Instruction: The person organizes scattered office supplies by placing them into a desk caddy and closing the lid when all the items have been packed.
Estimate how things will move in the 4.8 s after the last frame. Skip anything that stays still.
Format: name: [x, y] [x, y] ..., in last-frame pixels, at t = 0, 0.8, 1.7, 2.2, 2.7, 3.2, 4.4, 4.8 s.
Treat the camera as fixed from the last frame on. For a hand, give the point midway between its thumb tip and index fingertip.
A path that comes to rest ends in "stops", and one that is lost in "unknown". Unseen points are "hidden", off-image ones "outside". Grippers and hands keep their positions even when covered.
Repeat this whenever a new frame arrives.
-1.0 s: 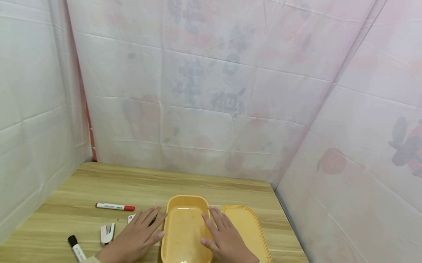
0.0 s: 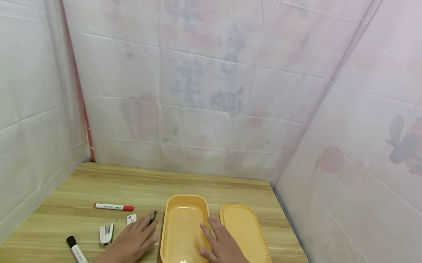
black gel pen: [152, 220] [152, 220] [148, 221] [148, 220] [152, 219] [153, 216] [170, 207] [177, 207]
left hand: [159, 232] [157, 234] [152, 230] [153, 228] [154, 229] [155, 224] [173, 215] [180, 216]
right hand: [205, 241] [202, 247] [203, 252] stops

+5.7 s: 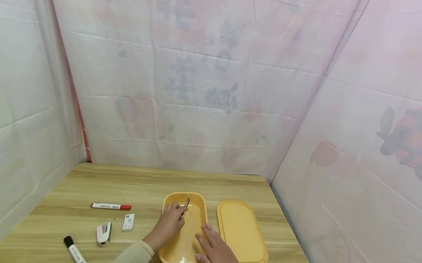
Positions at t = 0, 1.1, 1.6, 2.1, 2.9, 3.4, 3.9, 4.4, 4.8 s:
black gel pen: [183, 212] [188, 221] [189, 223] [188, 236] stops
left hand: [188, 216] [191, 232] [193, 229] [196, 221] [188, 212] [180, 211] [168, 209] [158, 212] [150, 216]

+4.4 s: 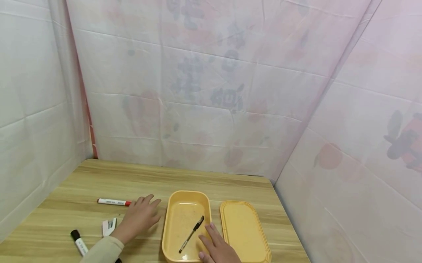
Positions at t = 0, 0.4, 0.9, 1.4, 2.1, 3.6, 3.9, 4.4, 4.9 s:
left hand: [162, 209] [155, 213] [147, 215] [145, 219] [142, 221] [158, 211] [165, 208] [174, 208] [183, 214]

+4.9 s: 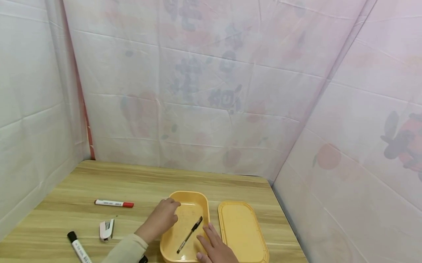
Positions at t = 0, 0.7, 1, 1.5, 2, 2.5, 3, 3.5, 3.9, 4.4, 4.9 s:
left hand: [181, 215] [186, 221] [188, 223] [191, 225] [191, 229] [195, 225] [197, 223] [191, 219] [184, 215] [174, 216] [154, 213]

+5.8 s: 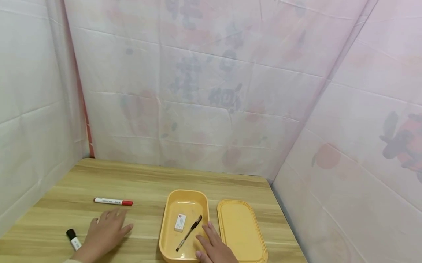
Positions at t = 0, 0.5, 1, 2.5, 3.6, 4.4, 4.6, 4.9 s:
small white and pink stapler: hidden hidden [109, 230] [118, 219] [139, 209] [149, 206] [155, 207] [160, 207]
left hand: [131, 223] [123, 227] [116, 228] [123, 219] [146, 208] [157, 204] [162, 204] [168, 204]

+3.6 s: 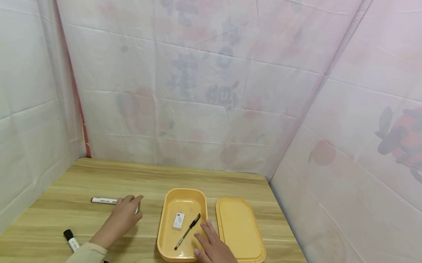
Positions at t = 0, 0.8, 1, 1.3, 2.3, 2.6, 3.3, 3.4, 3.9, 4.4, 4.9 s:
small white and pink stapler: [136, 208] [147, 206] [152, 206] [157, 207] [178, 213] [183, 214] [191, 219] stops
left hand: [143, 207] [155, 203] [160, 203] [166, 203] [188, 211] [193, 213] [200, 219] [200, 220] [200, 225] stops

